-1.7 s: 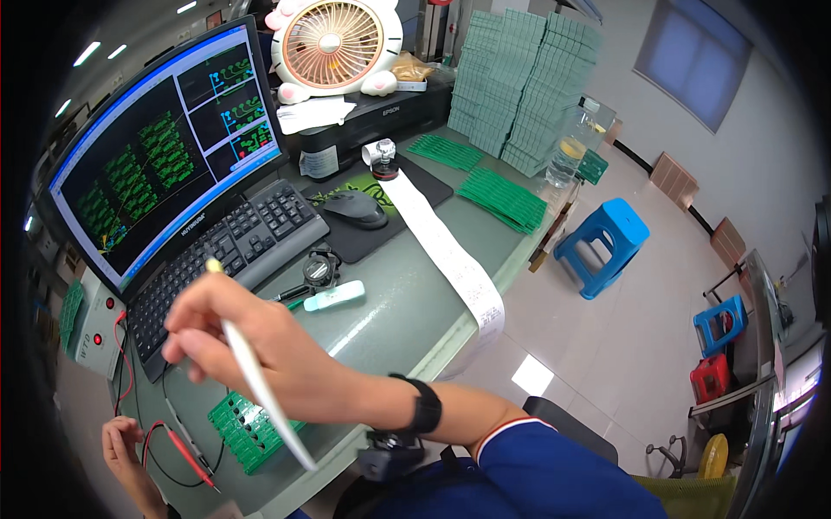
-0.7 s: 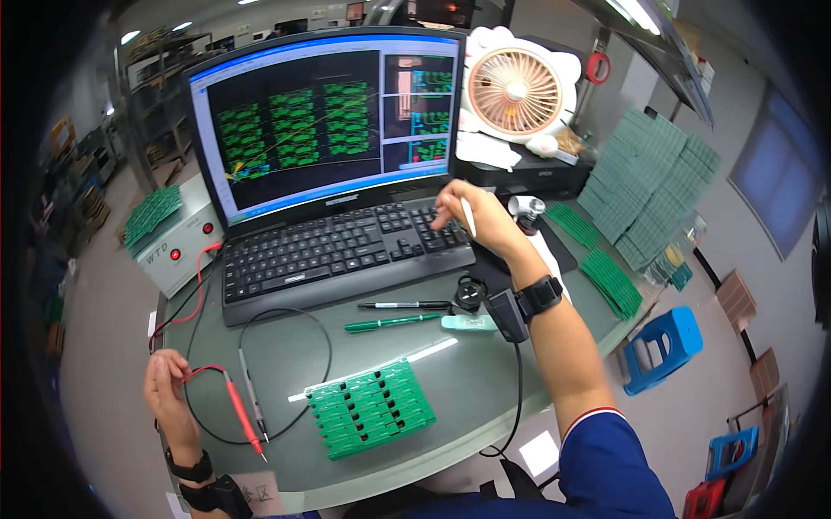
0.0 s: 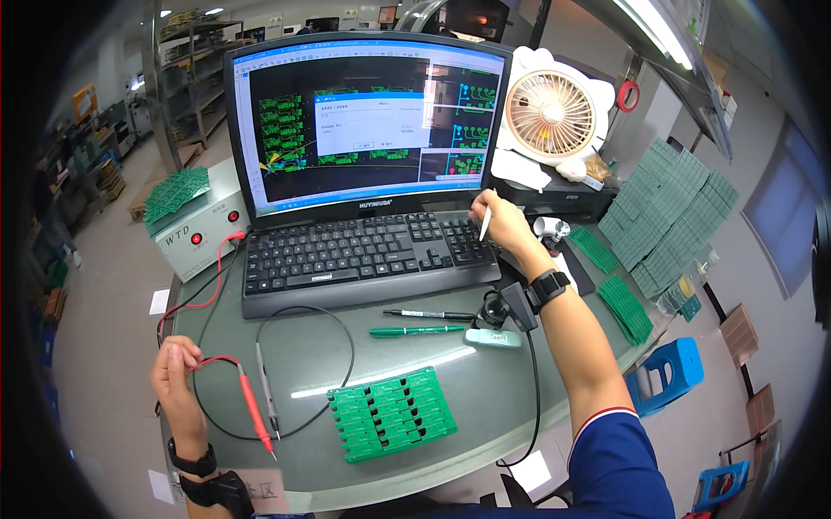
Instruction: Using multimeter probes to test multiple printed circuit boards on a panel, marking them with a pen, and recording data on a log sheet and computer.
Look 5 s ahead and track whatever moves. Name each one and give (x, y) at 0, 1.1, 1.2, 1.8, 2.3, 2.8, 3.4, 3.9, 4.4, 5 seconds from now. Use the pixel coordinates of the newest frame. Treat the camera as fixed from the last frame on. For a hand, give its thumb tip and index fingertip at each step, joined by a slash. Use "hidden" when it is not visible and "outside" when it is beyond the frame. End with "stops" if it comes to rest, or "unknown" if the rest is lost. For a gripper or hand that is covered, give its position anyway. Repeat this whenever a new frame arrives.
red test probe: (255, 410) (255, 410) (255, 410) (190, 396) (149, 386) (203, 393) (293, 386) (300, 390) (304, 394) (302, 399)
gray test probe: (266, 387) (266, 387) (266, 387) (194, 375) (123, 377) (184, 360) (445, 353) (452, 385) (455, 381) (460, 375)
white pen knife with yellow tip: (486, 221) (515, 274) (514, 289) (501, 309) (381, 423) (463, 391) (469, 354) (460, 393) (464, 390) (468, 386)
right hand: (474, 208)/(475, 213) (491, 281)/(506, 264) (490, 305)/(500, 276) (466, 323)/(469, 289) (389, 454)/(350, 412) (443, 442)/(433, 386) (416, 365)/(430, 359) (418, 406)/(432, 396) unknown

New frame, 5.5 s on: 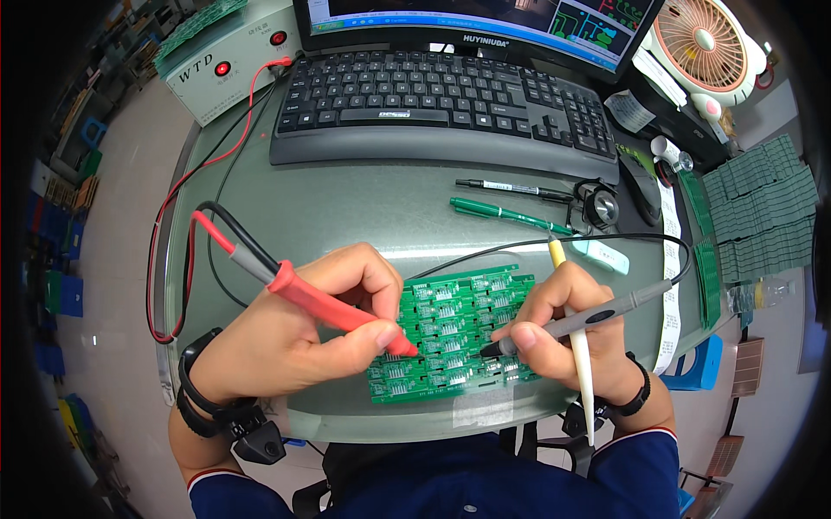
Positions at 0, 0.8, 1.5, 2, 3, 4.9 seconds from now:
red test probe: (335, 311) (346, 338) (341, 327) (338, 328) (345, 313) (337, 319)
gray test probe: (579, 320) (567, 335) (581, 324) (581, 324) (323, 231) (293, 238)
white pen knife with yellow tip: (578, 340) (563, 355) (577, 348) (576, 346) (593, 393) (557, 429)
left hand: (397, 338)/(382, 323) (397, 358)/(384, 341) (392, 348)/(382, 332) (394, 347)/(383, 333) (401, 341)/(404, 306) (402, 343)/(389, 319)
right hand: (509, 335)/(533, 328) (501, 350)/(526, 341) (509, 336)/(533, 330) (509, 336)/(534, 330) (535, 414)/(503, 321) (483, 387)/(506, 388)

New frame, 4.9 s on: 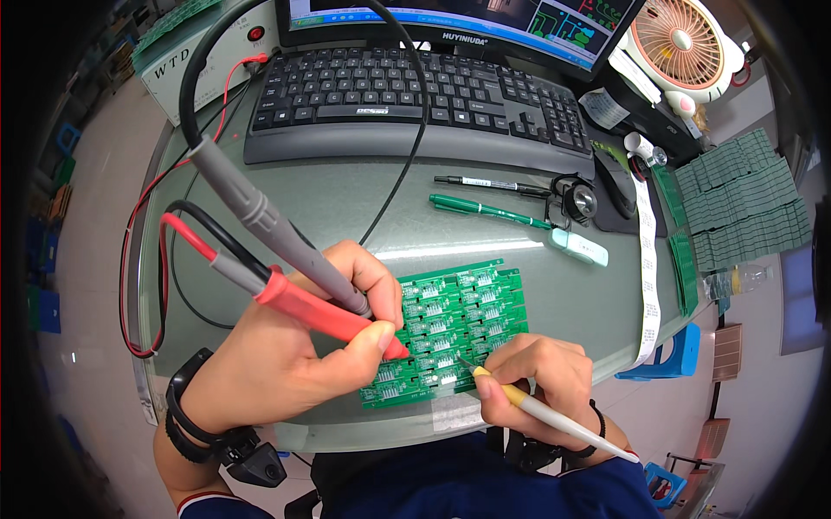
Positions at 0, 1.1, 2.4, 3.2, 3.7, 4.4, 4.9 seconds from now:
red test probe: (325, 315) (324, 315) (325, 317) (322, 292) (324, 296) (213, 276) (289, 369)
gray test probe: (277, 231) (275, 228) (272, 230) (291, 200) (291, 205) (154, 188) (233, 271)
white pen knife with yellow tip: (553, 415) (553, 417) (552, 420) (527, 423) (523, 422) (578, 170) (507, 331)
left hand: (393, 337)/(379, 313) (395, 338)/(377, 313) (394, 339)/(376, 315) (389, 316)/(380, 298) (392, 323)/(381, 304) (250, 231)/(282, 228) (304, 291)/(399, 319)
right hand: (474, 380)/(498, 378) (477, 376)/(500, 375) (475, 384)/(499, 379) (442, 388)/(467, 382) (441, 383)/(469, 381) (565, 134)/(567, 139) (477, 357)/(488, 287)

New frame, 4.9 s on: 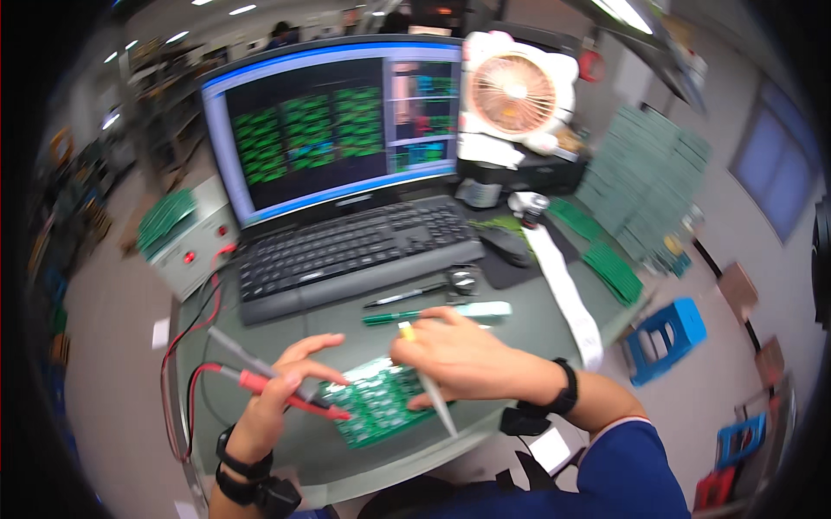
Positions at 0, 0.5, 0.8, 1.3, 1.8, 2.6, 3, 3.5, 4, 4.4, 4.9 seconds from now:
red test probe: (286, 394) (315, 401) (283, 407) (242, 388) (248, 396) (259, 409) stops
gray test probe: (260, 365) (278, 363) (252, 364) (234, 353) (245, 363) (262, 378) stops
white pen knife with yellow tip: (430, 384) (405, 393) (473, 388) (643, 336) (627, 277) (610, 307) (643, 315) (562, 375) (465, 228) (465, 237) (456, 232)
green circuit board panel: (383, 400) (362, 395) (310, 373) (618, 302) (607, 269) stops
left hand: (290, 374)/(346, 388) (300, 367)/(338, 389) (246, 350)/(287, 397) (247, 366)/(242, 393) (386, 355)/(363, 361) (586, 370)/(576, 331) (586, 372)/(577, 332) (404, 356)/(396, 348) (206, 360)/(213, 374) (219, 365)/(221, 379) (219, 366)/(222, 378)
right hand: (420, 408)/(402, 361) (407, 422)/(391, 365) (427, 424)/(462, 338) (604, 341)/(631, 279) (609, 264)/(622, 247) (589, 311)/(589, 309) (617, 310)/(618, 309) (516, 372)/(520, 350) (443, 210)/(445, 212) (437, 223)/(441, 225) (430, 216)/(434, 216)

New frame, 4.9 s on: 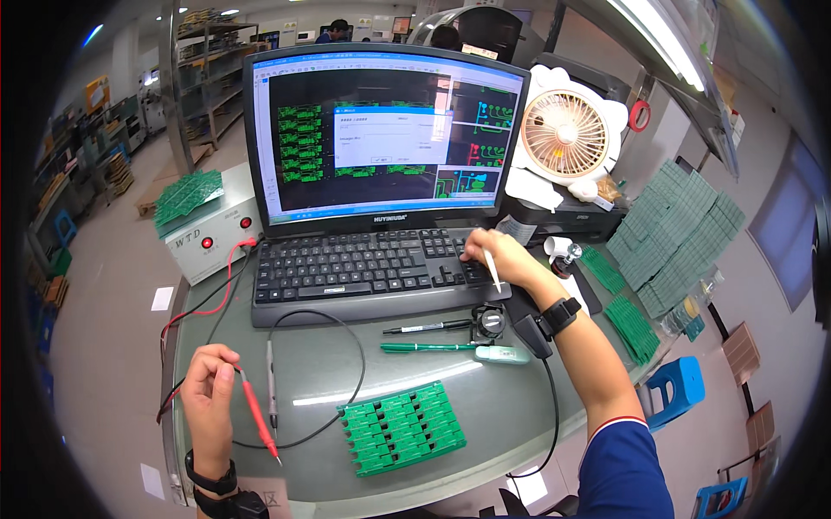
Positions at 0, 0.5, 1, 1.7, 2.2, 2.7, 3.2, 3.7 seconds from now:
red test probe: (260, 418) (260, 418) (256, 427) (191, 423) (216, 423) (358, 432) (317, 407) (322, 413)
gray test probe: (271, 384) (271, 384) (271, 384) (152, 386) (181, 388) (383, 386) (464, 393) (464, 415)
white pen knife with yellow tip: (492, 269) (517, 254) (524, 276) (387, 439) (482, 414) (463, 419) (485, 395) (474, 426)
green circuit board panel: (403, 427) (403, 427) (403, 427) (393, 429) (396, 412) (414, 441) stops
left hand: (228, 367)/(229, 378) (259, 378)/(251, 381) (268, 409)/(245, 386) (155, 378)/(160, 375) (171, 361)/(218, 382) (395, 441)/(381, 458) (353, 428)/(341, 416) (358, 436)/(344, 423)
right hand: (469, 247)/(473, 248) (505, 232)/(510, 240) (498, 248)/(497, 251) (390, 469)/(355, 417) (450, 469)/(449, 412) (377, 415)/(374, 402) (442, 410)/(453, 399) (423, 439)/(443, 427)

